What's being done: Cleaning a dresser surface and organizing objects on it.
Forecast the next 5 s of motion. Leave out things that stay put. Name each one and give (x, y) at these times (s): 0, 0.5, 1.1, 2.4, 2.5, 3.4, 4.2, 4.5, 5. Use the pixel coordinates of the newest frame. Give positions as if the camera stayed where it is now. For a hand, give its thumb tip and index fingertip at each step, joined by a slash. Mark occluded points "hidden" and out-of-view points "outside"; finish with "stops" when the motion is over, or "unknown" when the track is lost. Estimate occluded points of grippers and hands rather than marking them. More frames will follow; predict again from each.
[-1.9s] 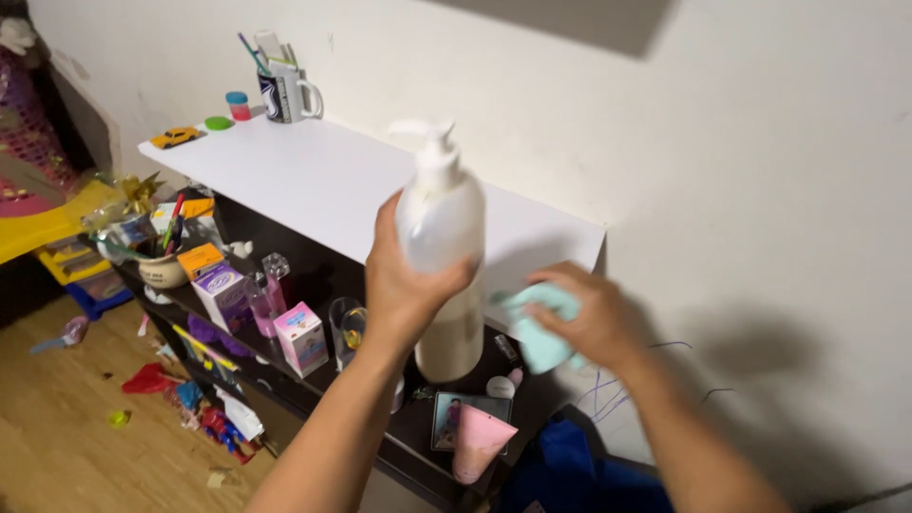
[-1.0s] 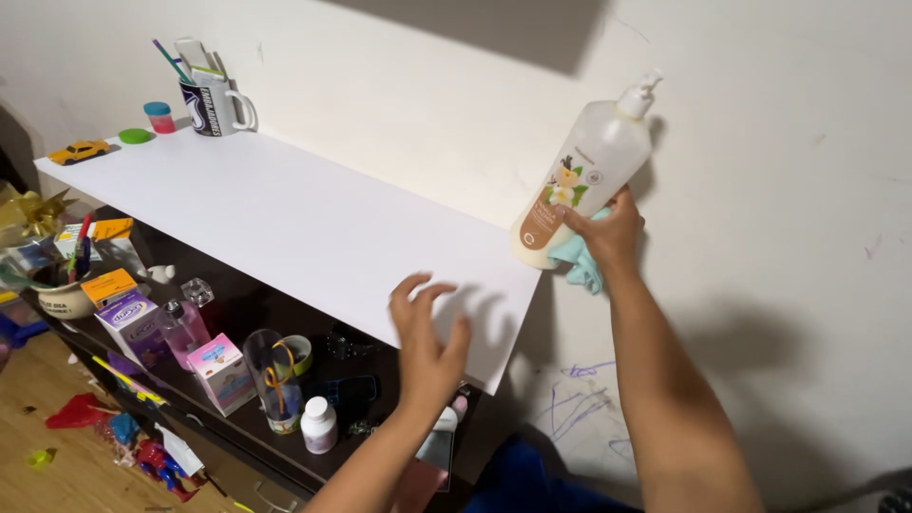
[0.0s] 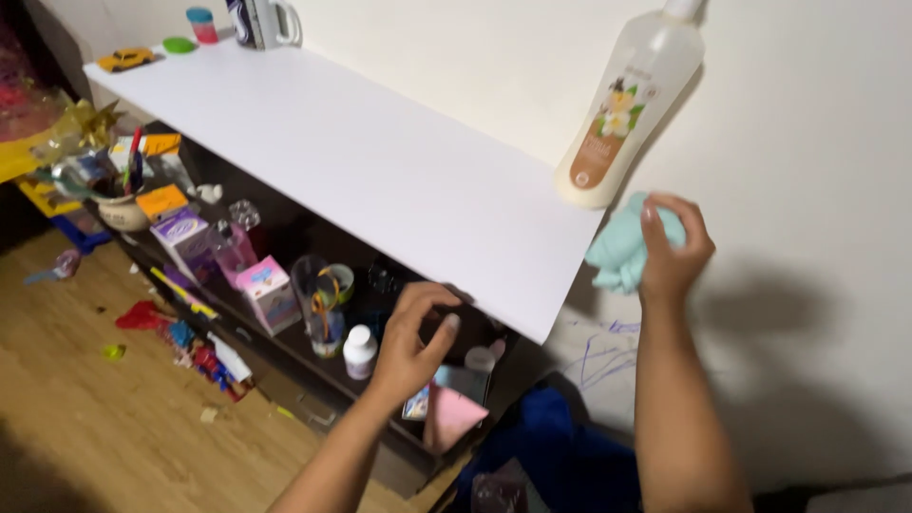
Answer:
mint green cloth: (627, 245) (565, 369) (538, 435) (606, 272) (610, 284) (410, 345) (422, 337) stops
pink lotion tube: (450, 418) (449, 413) (482, 385) (602, 177) stops
left hand: (444, 316)/(444, 298) (438, 398)/(444, 386) (489, 330)/(498, 324) (457, 329)/(462, 325) (452, 334)/(455, 331) (319, 380)/(321, 367) (294, 369)/(294, 355) (297, 360)/(295, 342) (284, 343)/(273, 323)
right hand: (647, 210)/(656, 199) (548, 351)/(549, 339) (506, 451)/(464, 388) (587, 236)/(625, 220) (613, 243)/(628, 237) (391, 376)/(397, 340) (317, 307)/(331, 240) (313, 304)/(326, 244) (299, 302)/(289, 274)

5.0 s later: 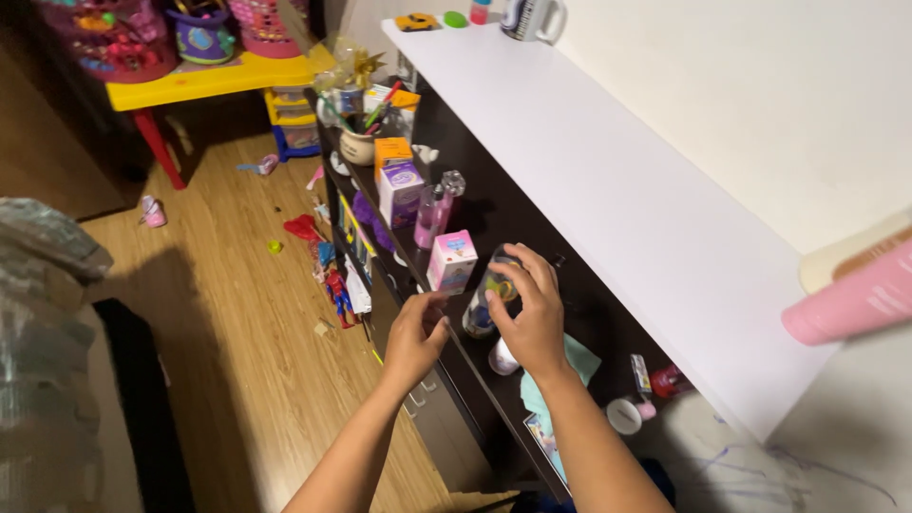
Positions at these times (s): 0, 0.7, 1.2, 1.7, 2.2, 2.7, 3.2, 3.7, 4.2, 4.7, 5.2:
gift mug with gold bow and sign: (342, 94) (342, 94) (342, 94) (359, 97) (359, 97) (355, 98) (358, 97) (348, 85) (279, 64) (268, 113) (281, 175)
small beige makeup bottle: hidden hidden hidden hidden hidden hidden (353, 104) (314, 111) (222, 80) (215, 174) (244, 203)
left hand: (447, 321)/(444, 298) (292, 227)/(294, 215) (264, 185)/(265, 174) (278, 160)/(280, 154) (268, 164)/(270, 159) (279, 149)/(283, 142) (340, 114)/(340, 105) (303, 124)/(307, 118) (214, 103)/(223, 99) (243, 185)/(237, 174) (267, 200)/(278, 181)
right hand: (489, 294)/(494, 265) (302, 204)/(300, 183) (321, 161)/(337, 147) (342, 134)/(364, 140) (347, 136)/(364, 138) (345, 136)/(358, 140) (347, 142)/(353, 139) (339, 136)/(350, 139) (302, 118)/(314, 112) (327, 167)/(329, 164) (364, 216)/(374, 198)

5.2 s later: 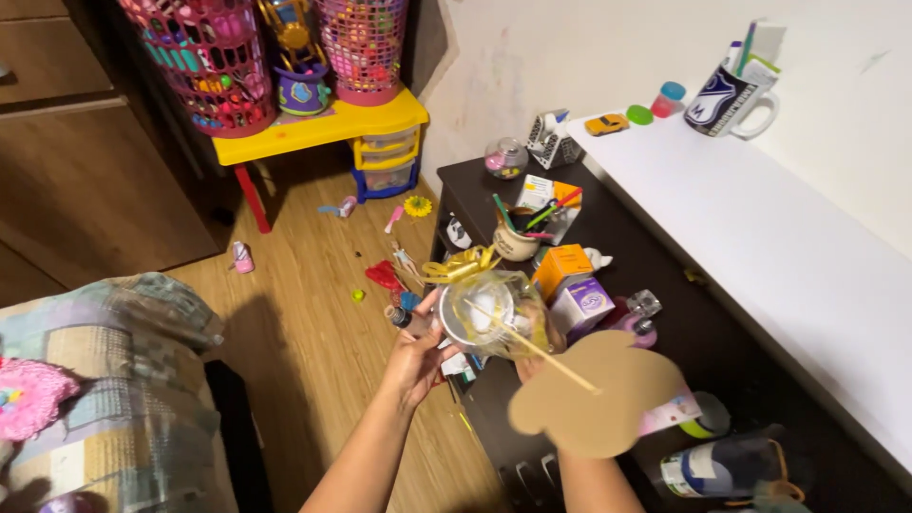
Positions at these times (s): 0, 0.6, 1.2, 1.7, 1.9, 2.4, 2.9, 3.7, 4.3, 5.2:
gift mug with gold bow and sign: (479, 311) (507, 296) (498, 274) (556, 262) (572, 264) (569, 298) (568, 303) (563, 291) (569, 287) (724, 255)
small beige makeup bottle: (410, 322) (441, 318) (425, 319) (480, 315) (489, 310) (486, 319) (476, 328) (480, 325) (480, 322) (605, 299)
left hand: (441, 323)/(441, 292) (458, 310)/(493, 289) (452, 316)/(451, 287) (518, 313)/(503, 261) (527, 310)/(505, 257) (518, 332)/(524, 282) (511, 343)/(515, 291) (511, 328)/(500, 292) (517, 328)/(508, 291) (651, 323)/(654, 282)
right hand: (526, 327)/(537, 306) (556, 299)/(554, 278) (576, 259)/(563, 239) (528, 291)/(574, 234) (549, 294)/(578, 248) (687, 209)/(637, 190) (651, 192)/(640, 190) (633, 215)/(634, 217) (684, 227)/(647, 214) (686, 279)/(708, 249)

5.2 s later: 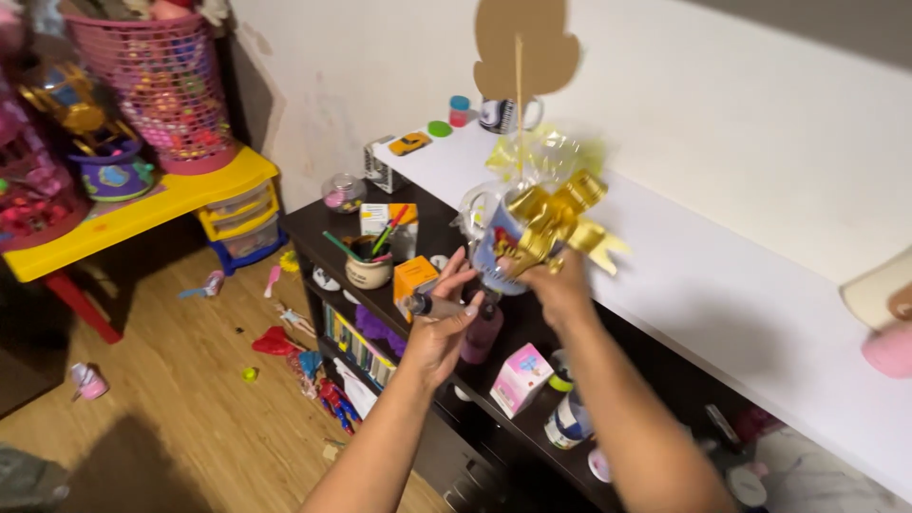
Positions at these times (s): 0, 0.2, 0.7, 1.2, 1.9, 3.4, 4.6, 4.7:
gift mug with gold bow and sign: (516, 239) (564, 217) (612, 169) (581, 142) (575, 146) (564, 125) stops
small beige makeup bottle: (435, 305) (450, 298) (502, 242) (482, 215) (493, 192) (509, 175) stops
left hand: (478, 315)/(473, 277) (495, 310)/(493, 275) (536, 249)/(538, 236) (510, 219)/(512, 208) (514, 198)/(516, 188) (518, 182)/(509, 170) stops
right hand: (502, 267)/(515, 236) (549, 241)/(561, 214) (590, 190)/(611, 157) (569, 160)/(583, 135) (570, 167)/(590, 152) (592, 42)/(606, 31) (595, 47)/(599, 7) (603, 52)/(608, 14)

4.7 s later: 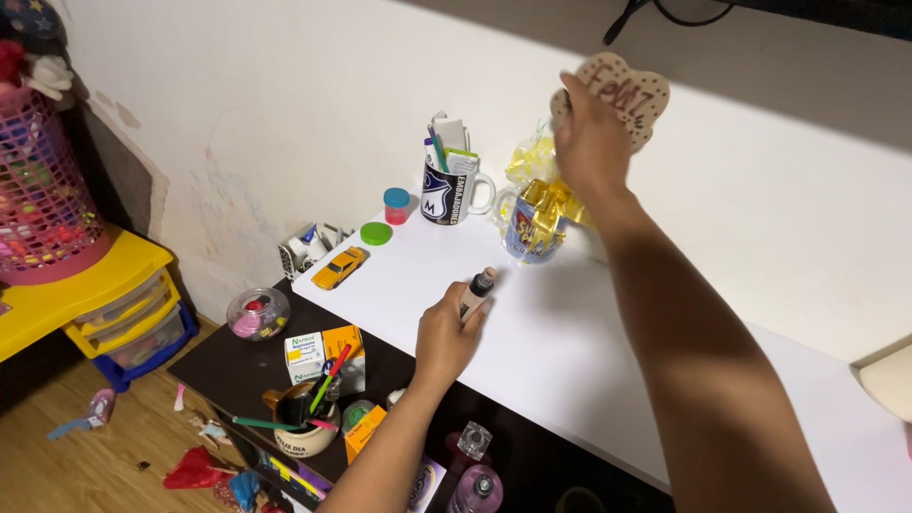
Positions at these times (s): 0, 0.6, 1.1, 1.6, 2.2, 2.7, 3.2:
gift mug with gold bow and sign: (534, 222) (534, 222) (534, 222) (538, 224) (528, 220) (516, 216) (515, 216)
right hand: (571, 124)/(572, 79) (636, 145)/(691, 131) (623, 183)/(619, 184) (528, 237)/(556, 185) (520, 235)/(531, 200) (511, 227)/(540, 187) (548, 271)/(565, 254)

